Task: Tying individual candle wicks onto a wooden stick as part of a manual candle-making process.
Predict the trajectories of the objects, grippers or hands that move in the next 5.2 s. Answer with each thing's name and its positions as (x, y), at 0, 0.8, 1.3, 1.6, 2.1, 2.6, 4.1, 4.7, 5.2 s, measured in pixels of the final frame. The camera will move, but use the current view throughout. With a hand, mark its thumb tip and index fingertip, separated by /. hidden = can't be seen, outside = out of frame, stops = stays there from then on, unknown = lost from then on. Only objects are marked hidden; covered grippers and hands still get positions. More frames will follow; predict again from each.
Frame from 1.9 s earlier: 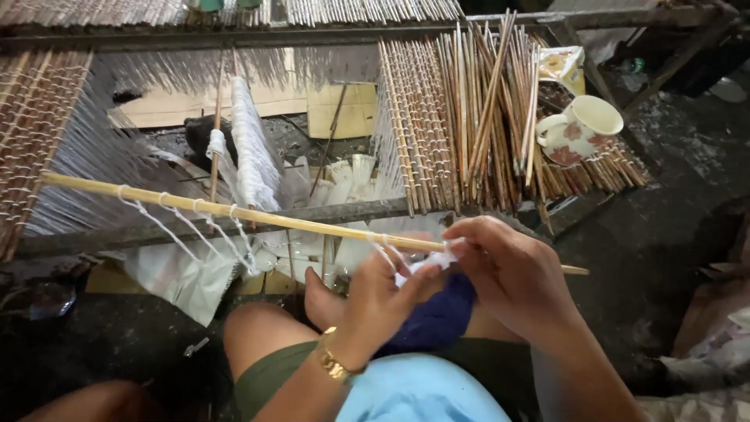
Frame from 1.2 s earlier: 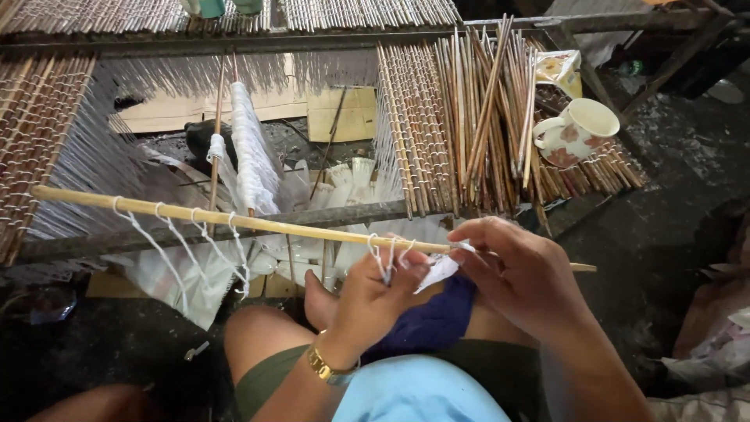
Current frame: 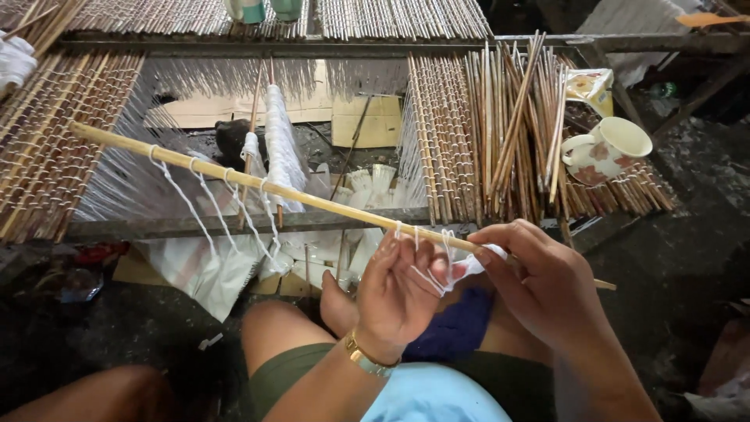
pale yellow wooden stick: (342, 210) (328, 206) (403, 213) (454, 187) (416, 229) (366, 207) (361, 194) (335, 199) (322, 203)
thin bundle of white wicks: (471, 265) (456, 277) (448, 262) (473, 249) (478, 280) (537, 309) (518, 293) (518, 294) (496, 296)
left hand: (396, 242)/(410, 256) (380, 242)/(392, 262) (318, 219)/(323, 214) (328, 250)/(345, 275) (447, 236)/(469, 226) (535, 297)/(539, 298) (479, 271)/(487, 264) (516, 301)/(516, 292) (441, 263)/(450, 260)
right hand: (482, 252)/(474, 244) (477, 257)/(447, 229) (502, 245)/(495, 228) (558, 211)/(545, 193) (512, 267)/(497, 245) (574, 286)/(559, 271) (561, 277)/(551, 269) (539, 276)/(540, 280) (560, 281)/(546, 264)

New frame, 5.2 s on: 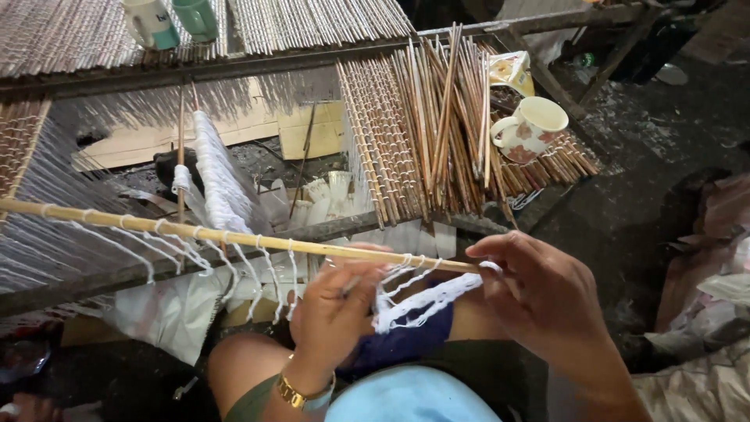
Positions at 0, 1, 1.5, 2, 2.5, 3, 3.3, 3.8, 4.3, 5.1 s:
pale yellow wooden stick: (240, 238) (290, 201) (221, 239) (238, 258) (234, 230) (236, 235) (236, 252) (233, 246) (206, 266) (199, 255)
thin bundle of white wicks: (434, 298) (445, 281) (448, 285) (434, 305) (424, 298) (428, 299) (427, 300) (415, 313) (432, 307) (439, 325)
left hand: (376, 274)/(386, 269) (320, 274)/(335, 295) (396, 273)/(424, 247) (417, 298)/(430, 292) (405, 279)/(423, 277) (392, 276)/(399, 279) (421, 290)/(408, 291) (384, 285)/(398, 287) (311, 262)/(329, 255) (412, 289)/(424, 272)
right hand: (489, 272)/(474, 257) (486, 241)/(487, 236) (466, 288)/(449, 273) (449, 283)/(437, 274) (454, 273)/(442, 270) (462, 275)/(443, 264) (429, 292)/(439, 274) (440, 281)/(430, 258) (528, 300)/(527, 291) (428, 290)/(418, 268)

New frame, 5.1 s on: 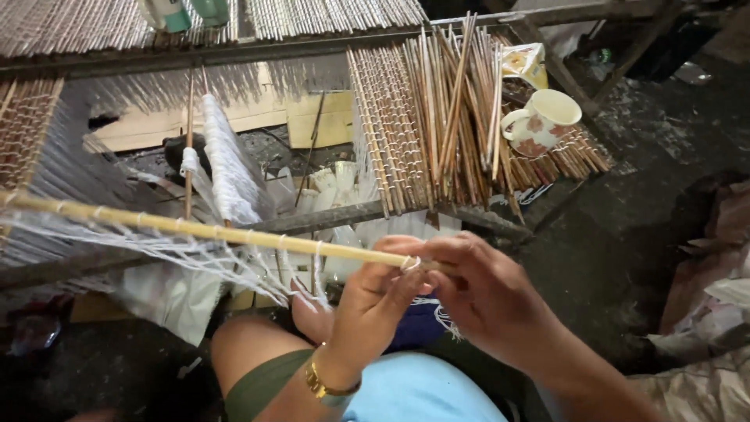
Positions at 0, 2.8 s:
pale yellow wooden stick: (205, 231) (432, 28)
thin bundle of white wicks: (441, 312) (458, 323)
left hand: (415, 275)/(428, 259) (158, 86)/(196, 69)

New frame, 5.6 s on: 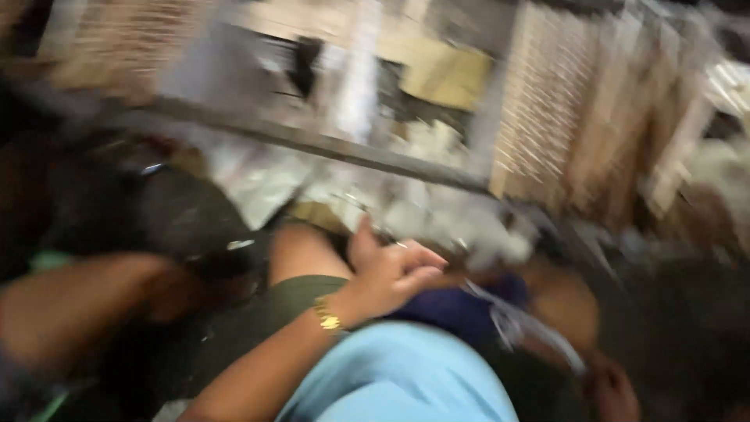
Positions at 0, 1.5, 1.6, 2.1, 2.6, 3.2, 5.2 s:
thin bundle of white wicks: (527, 328) (563, 259) (533, 246) (490, 235) (440, 222) (344, 191) (331, 192)
left hand: (440, 271)/(444, 268) (490, 283)/(498, 255) (482, 276)/(489, 246) (460, 243)/(462, 239) (411, 222)/(414, 228) (331, 173)/(325, 178) (338, 201)/(331, 202)
right hand: (600, 371)/(596, 374) (512, 281)/(523, 254) (518, 280)/(532, 248) (503, 303)/(502, 297) (502, 302)/(495, 295) (502, 305)/(495, 298) unknown

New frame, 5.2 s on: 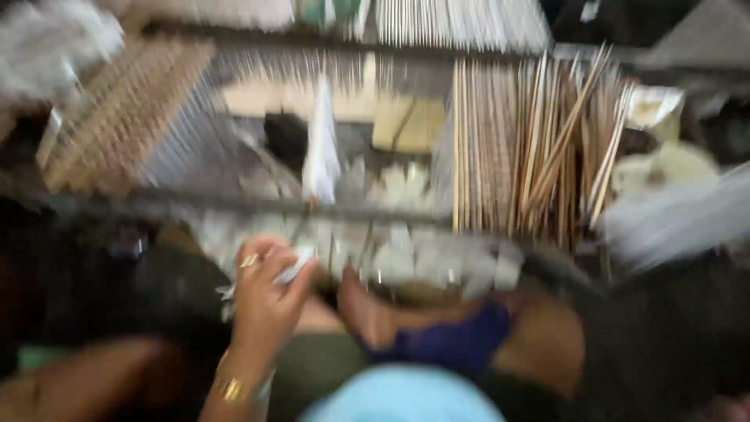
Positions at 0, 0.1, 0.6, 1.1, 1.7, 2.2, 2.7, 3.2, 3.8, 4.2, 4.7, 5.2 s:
thin bundle of white wicks: (293, 265) (340, 288) (446, 315) (438, 304) (451, 310) (378, 286) (341, 274) hidden hidden hidden hidden hidden
brown wooden stick: hidden hidden (585, 399) (555, 417) (558, 405) (547, 353) (370, 261) (609, 363) (468, 291) (429, 265) (406, 275) (398, 277)
thick bundle of white wicks: hidden hidden hidden hidden hidden (584, 376) (398, 313) (443, 368) (500, 325) (484, 306) (470, 309) (455, 325)
left hand: (312, 268)/(306, 269) (354, 293)/(347, 291) (443, 317)/(457, 312) (438, 300)/(426, 309) (432, 304)/(448, 300) (343, 260)/(346, 259) (383, 270)/(402, 270) (471, 351)/(489, 347) (320, 235)/(336, 223) (484, 311)/(480, 302) (487, 315)/(485, 301) (472, 315)/(471, 319)

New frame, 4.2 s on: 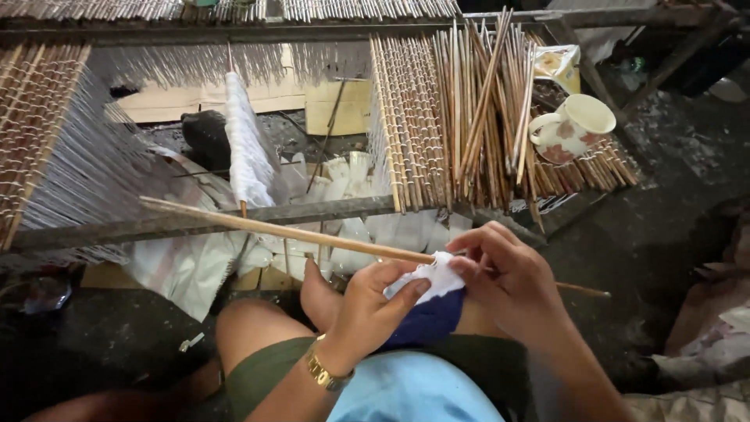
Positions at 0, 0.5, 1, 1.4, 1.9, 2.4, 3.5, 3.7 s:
brown wooden stick: (375, 249) (352, 264) (349, 266) (352, 261) (358, 273) (361, 262) (296, 282) (291, 282)
thick bundle of white wicks: (431, 277) (418, 283) (408, 300) (415, 287) (430, 295) (401, 298) (358, 316) (349, 318)
left hand: (426, 284)/(421, 276) (427, 288)/(425, 275) (414, 291)/(415, 294) (414, 286)/(411, 293) (421, 290)/(410, 296) (398, 279)/(401, 284) (190, 246)/(157, 211) (178, 244)/(138, 226)
right hand: (454, 260)/(451, 254) (444, 265)/(422, 263) (428, 279)/(429, 263) (439, 275)/(428, 265) (444, 267)/(423, 266) (440, 275)/(428, 273) (439, 323)/(424, 310) (431, 327)/(413, 315)

